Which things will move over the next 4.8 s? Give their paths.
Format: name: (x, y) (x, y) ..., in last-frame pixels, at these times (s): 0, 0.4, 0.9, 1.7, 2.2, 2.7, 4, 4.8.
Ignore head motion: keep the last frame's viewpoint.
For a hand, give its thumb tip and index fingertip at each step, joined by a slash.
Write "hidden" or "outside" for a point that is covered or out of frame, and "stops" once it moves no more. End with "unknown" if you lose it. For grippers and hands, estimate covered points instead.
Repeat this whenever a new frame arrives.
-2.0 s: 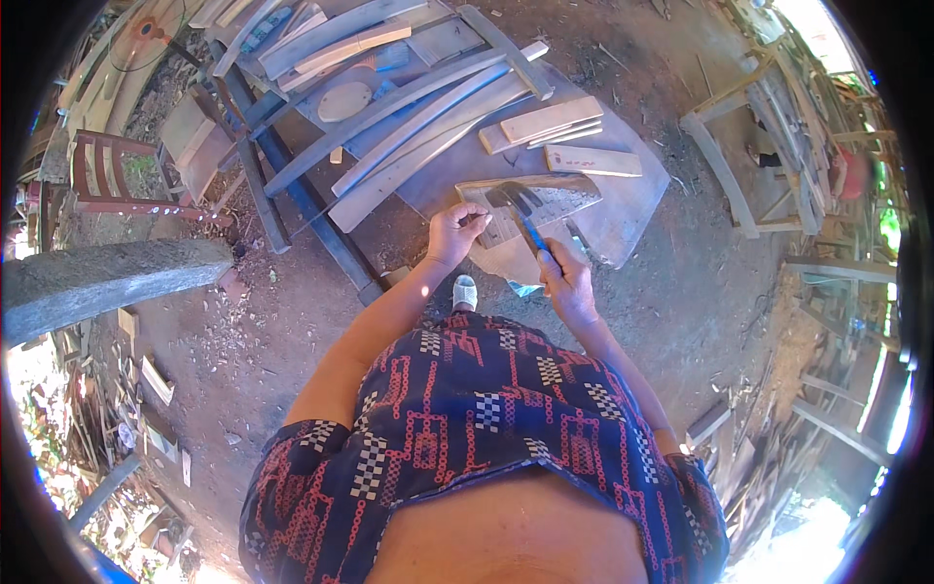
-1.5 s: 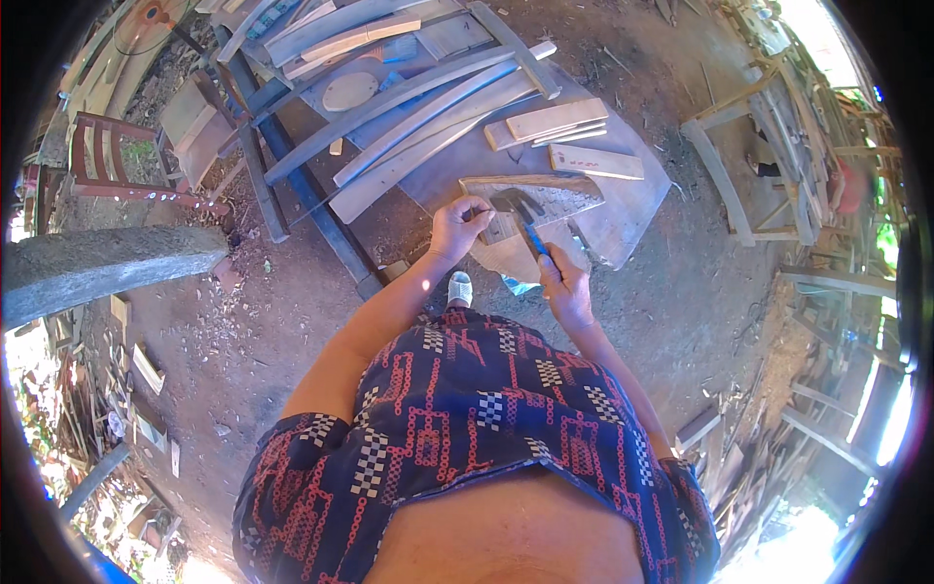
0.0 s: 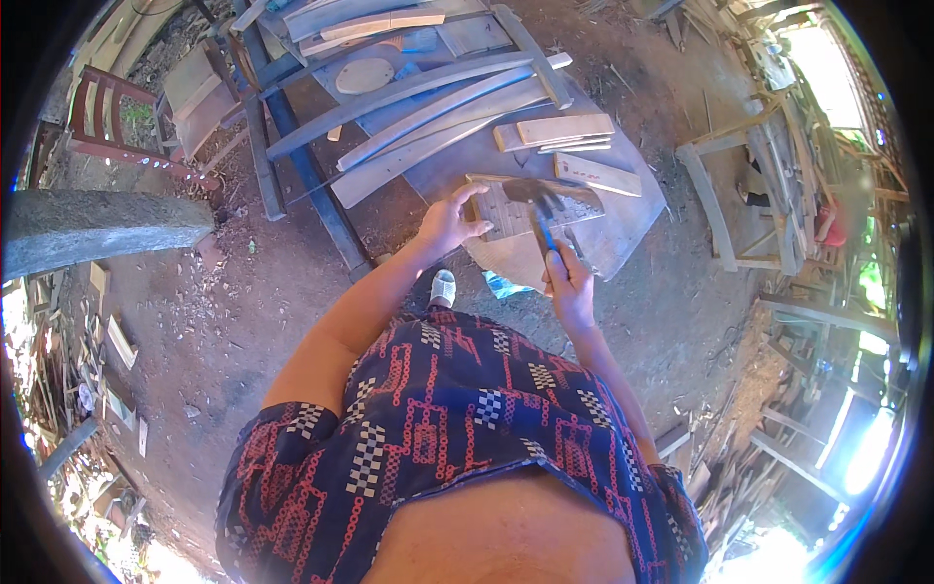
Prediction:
claw hammer with blue-taped handle: (546, 232) (546, 230) (552, 229) (569, 234) (610, 212) (599, 224) (608, 222) (608, 222)
left hand: (487, 230)/(480, 192) (488, 230)/(482, 190) (491, 229)/(484, 188) (490, 229)/(485, 186) (434, 247)/(441, 234) (441, 186)/(470, 192) (441, 216)/(485, 233) (476, 237)/(477, 248)
right hand: (550, 257)/(546, 245) (548, 258)/(547, 247) (552, 258)/(547, 247) (563, 250)/(552, 250) (606, 205)/(616, 200) (596, 201)/(611, 187) (481, 279)/(477, 273) (494, 250)/(495, 246)

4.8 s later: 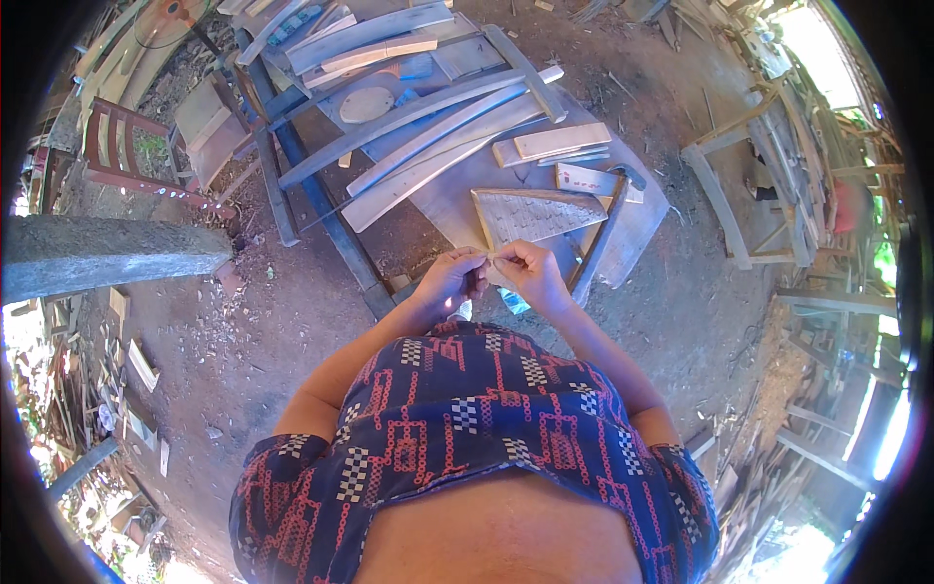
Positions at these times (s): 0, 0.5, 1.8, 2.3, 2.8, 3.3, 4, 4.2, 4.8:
claw hammer with blue-taped handle: (606, 234) (606, 234) (606, 234) (608, 226) (649, 223) (541, 220) (533, 225) (545, 224) (543, 228)
left hand: (481, 253)/(482, 264) (482, 222)/(479, 214) (497, 208)/(493, 206) (493, 209)/(489, 206) (493, 211)/(487, 207) (495, 211)/(491, 207) (496, 211)/(492, 204) (495, 219)/(486, 194) (497, 220)/(491, 192)
right hand: (498, 265)/(499, 261) (508, 201)/(512, 195) (555, 192)/(563, 179) (601, 229)/(610, 222) (637, 213)/(643, 212) (541, 247)/(545, 232) (537, 251)/(541, 237) (546, 247)/(549, 232) (544, 256)/(547, 242)

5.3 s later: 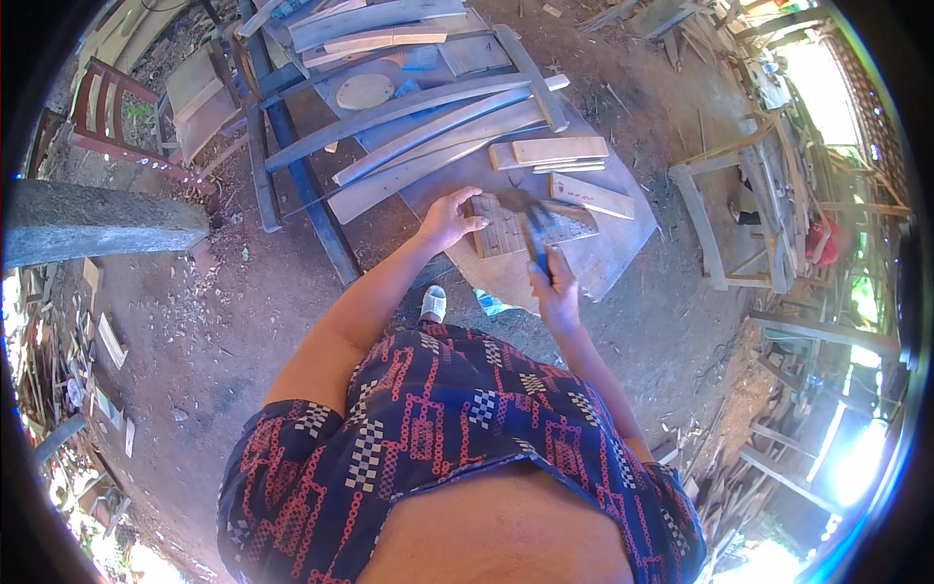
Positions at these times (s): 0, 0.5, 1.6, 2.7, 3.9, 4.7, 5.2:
claw hammer with blue-taped handle: (537, 245) (530, 247) (484, 255) (521, 258) (542, 254) (560, 250) (562, 261)
left hand: (485, 225)/(480, 195) (479, 226)/(476, 195) (458, 236)/(494, 261) (496, 286)/(507, 299) (503, 281)/(501, 282) (482, 196)/(477, 193) (481, 201)/(477, 199)
right hand: (536, 261)/(541, 242) (522, 268)/(529, 254) (478, 283)/(486, 273) (507, 285)/(514, 272) (518, 278)/(525, 263) (541, 261)/(541, 261) (543, 273)/(542, 275)

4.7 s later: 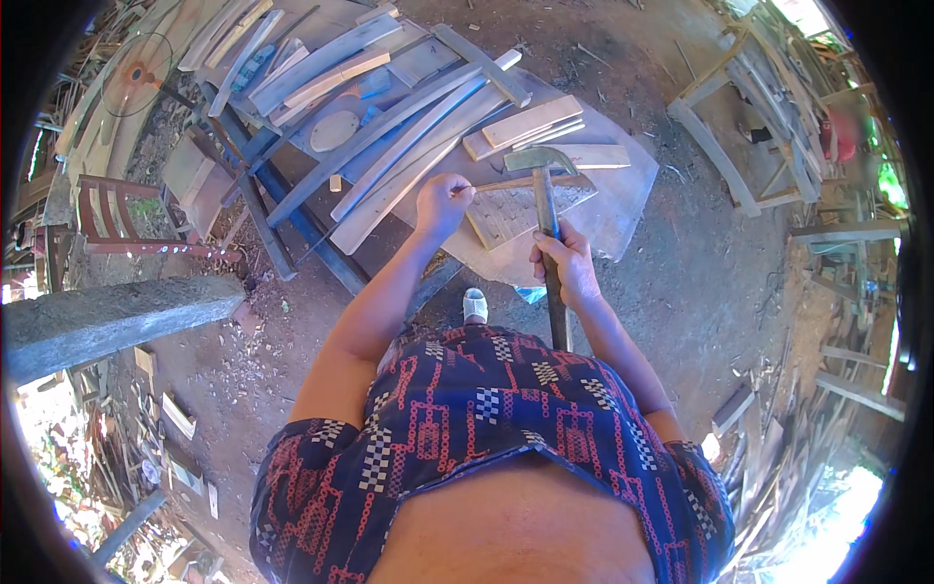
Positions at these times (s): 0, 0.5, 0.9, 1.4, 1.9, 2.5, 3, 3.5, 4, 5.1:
claw hammer with blue-taped handle: (547, 219) (553, 230) (545, 224) (519, 216) (518, 217) (530, 209) (523, 218) (535, 213) (538, 221) (555, 226)
left hand: (471, 191)/(466, 190) (473, 195)/(469, 195) (477, 197)/(473, 198) (477, 199)/(473, 195) (479, 199)/(476, 196) (478, 202)/(478, 196) (479, 200)/(476, 195) (471, 206)/(468, 193) (473, 207)/(468, 195) (481, 215)/(467, 193)

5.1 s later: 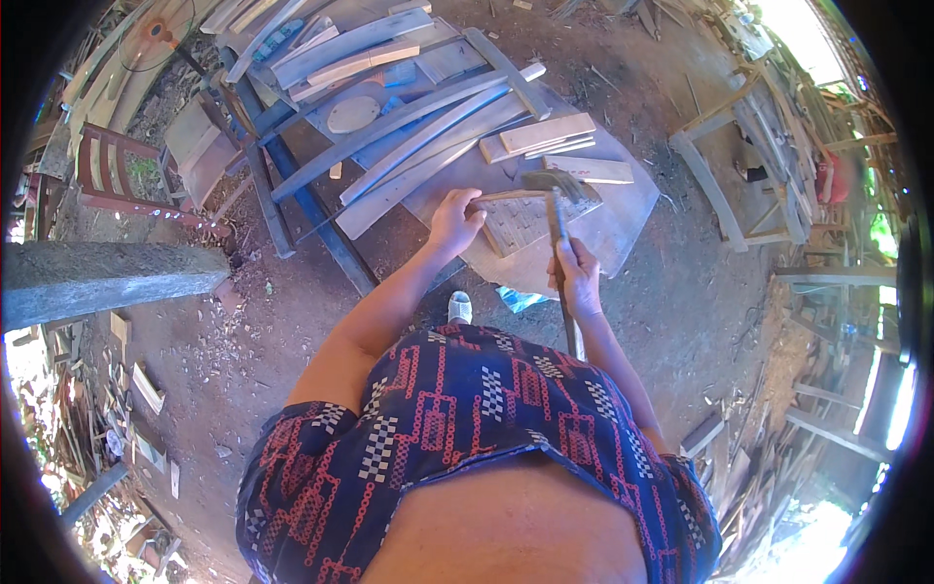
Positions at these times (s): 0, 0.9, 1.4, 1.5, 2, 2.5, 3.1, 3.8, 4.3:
claw hammer with blue-taped handle: (560, 237) (562, 237) (552, 265) (545, 268) (544, 263) (538, 283) (567, 278) (548, 281) (540, 291)
left hand: (486, 217)/(475, 195) (504, 256)/(481, 188) (504, 258)/(484, 191) (502, 257)/(482, 193) (502, 258)/(484, 192) (486, 273)/(467, 209) (482, 269)/(467, 207) (487, 271)/(468, 209) (494, 270)/(472, 207)
right hand: (561, 243)/(552, 256) (565, 253)/(559, 260) (557, 279)/(555, 279) (547, 286)/(548, 288) (548, 280)/(546, 280) (542, 300)/(539, 293) (570, 294)/(561, 287) (551, 300)/(550, 297) (547, 303)/(541, 299)

